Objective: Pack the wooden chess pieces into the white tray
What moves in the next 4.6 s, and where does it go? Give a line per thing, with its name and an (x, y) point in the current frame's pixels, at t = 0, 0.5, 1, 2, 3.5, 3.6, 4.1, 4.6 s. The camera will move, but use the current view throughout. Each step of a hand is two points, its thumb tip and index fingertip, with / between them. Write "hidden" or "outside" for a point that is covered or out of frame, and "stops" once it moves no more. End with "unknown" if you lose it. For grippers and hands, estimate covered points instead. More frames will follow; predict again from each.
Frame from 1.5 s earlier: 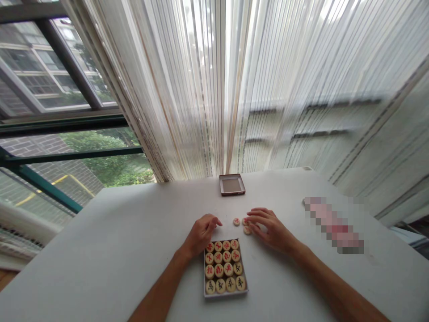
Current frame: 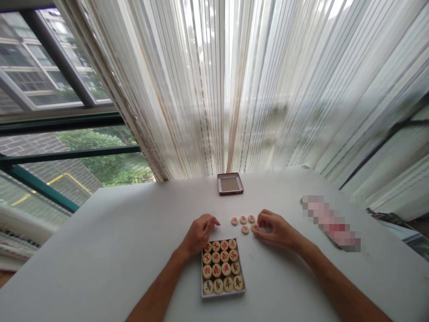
round wooden chess piece with red character: (255, 228) (241, 229) (231, 232) stops
left hand: (215, 218)/(219, 226) (223, 222)/(225, 226) (231, 231)/(230, 229) (229, 232)/(230, 227) (228, 230)/(230, 229) (229, 232)/(231, 229) (229, 236)/(231, 228) (228, 233)/(231, 228)
right hand: (256, 231)/(261, 230) (248, 234)/(246, 231) (234, 239)/(230, 232) (233, 235)/(231, 229) (231, 237)/(230, 230) (232, 236)/(231, 230) (235, 231)/(232, 229) (233, 235)/(233, 230)

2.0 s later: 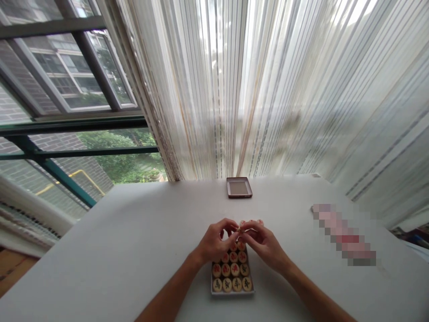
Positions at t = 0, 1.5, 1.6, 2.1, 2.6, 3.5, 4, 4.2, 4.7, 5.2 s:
round wooden chess piece with red character: (239, 234) (240, 234) (240, 233) (240, 233) (239, 234) (241, 235) (242, 231) (242, 233) (251, 243) (249, 261)
left hand: (240, 233)/(240, 229) (238, 232)/(240, 231) (239, 234)/(241, 231) (239, 237)/(241, 229) (239, 234)/(241, 230) (239, 233)/(239, 232) (240, 237)/(242, 230) (241, 237)/(242, 232) (240, 255)/(240, 239) (241, 251)/(241, 242)
right hand: (243, 236)/(241, 231) (241, 239)/(240, 232) (242, 237)/(241, 231) (245, 233)/(243, 231) (243, 236)/(243, 232) (242, 238)/(241, 234) (245, 234)/(244, 231) (245, 233)/(246, 232) (252, 244)/(251, 244) (250, 263)/(247, 261)

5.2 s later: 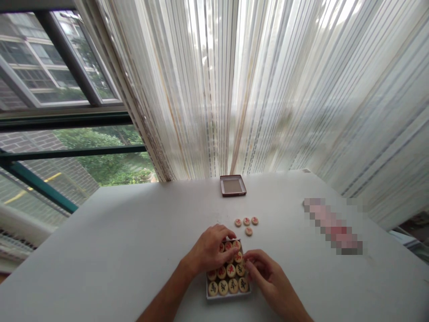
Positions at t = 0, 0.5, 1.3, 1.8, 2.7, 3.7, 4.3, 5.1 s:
round wooden chess piece with red character: (245, 261) (240, 266) (241, 246) (243, 265) (240, 269) stops
round wooden chess piece with red character: (255, 220) (255, 220) (255, 220) (255, 220) (255, 220) (255, 220) (238, 237) (238, 238)
left hand: (236, 250)/(237, 241) (236, 251)/(237, 242) (243, 251)/(243, 244) (236, 246)/(238, 239) (237, 250)/(238, 237) (234, 233)/(235, 230) (238, 236)/(238, 235) (237, 238)/(237, 235)
right hand: (246, 263)/(243, 261) (241, 266)/(240, 266) (244, 254)/(242, 247) (248, 263)/(244, 262) (247, 263)/(246, 262) (255, 225)/(252, 219) (240, 244)/(239, 239) (241, 245)/(238, 239)

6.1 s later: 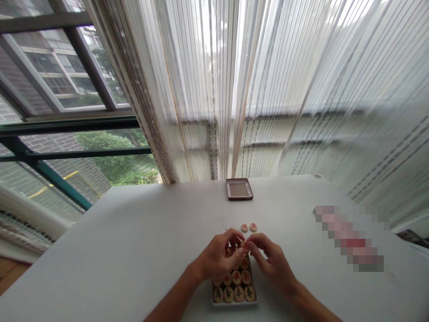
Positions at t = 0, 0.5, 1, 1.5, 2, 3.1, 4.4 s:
round wooden chess piece with red character: (245, 244) (243, 247) (243, 246) (243, 246) (241, 246) (248, 294) (249, 293)
left hand: (245, 251)/(246, 243) (245, 248)/(242, 245) (243, 251)/(244, 243) (239, 250)/(243, 245) (240, 251)/(242, 244) (239, 261)/(238, 248) (239, 262)/(238, 248)
right hand: (250, 246)/(247, 246) (246, 256)/(244, 251) (248, 250)/(244, 246) (247, 248)/(245, 244) (245, 253)/(241, 245) (249, 287)/(249, 290) (250, 289)/(249, 293)

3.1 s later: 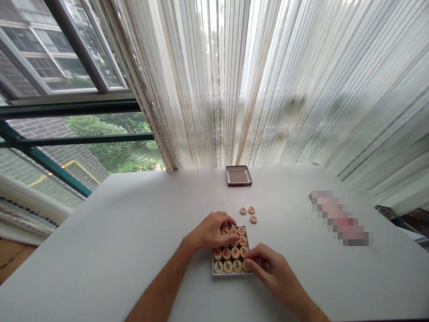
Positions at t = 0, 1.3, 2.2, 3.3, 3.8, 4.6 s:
left hand: (238, 239)/(237, 228) (238, 239)/(237, 228) (233, 218)/(233, 224) (238, 216)/(235, 214) stops
right hand: (247, 259)/(247, 262) (248, 261)/(247, 265) (244, 212)/(243, 212) (240, 222)/(236, 217) stops

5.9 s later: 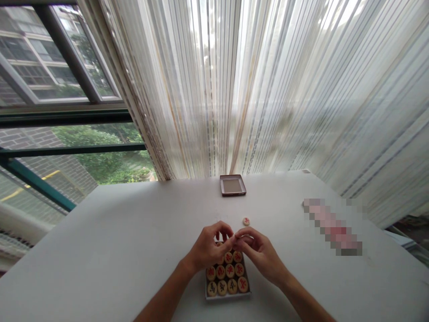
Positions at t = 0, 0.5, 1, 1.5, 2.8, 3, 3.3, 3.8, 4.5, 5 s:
round wooden chess piece with red character: (236, 239) (245, 245) (241, 269) (237, 250) (233, 286) stops
left hand: (235, 238)/(234, 238) (228, 235)/(229, 234) (228, 238)/(229, 235) (236, 251)/(234, 247) (225, 235)/(227, 236) (225, 233)/(227, 234) (226, 229)/(227, 232) (228, 230)/(228, 235) (228, 228)/(228, 236) (225, 226)/(227, 235)
right hand: (238, 242)/(236, 238) (247, 249)/(246, 245) (241, 269)/(241, 269) (238, 257)/(235, 248) (239, 273)/(239, 278) (253, 236)/(250, 238) (251, 214)/(249, 214) (249, 218)/(247, 217) stops

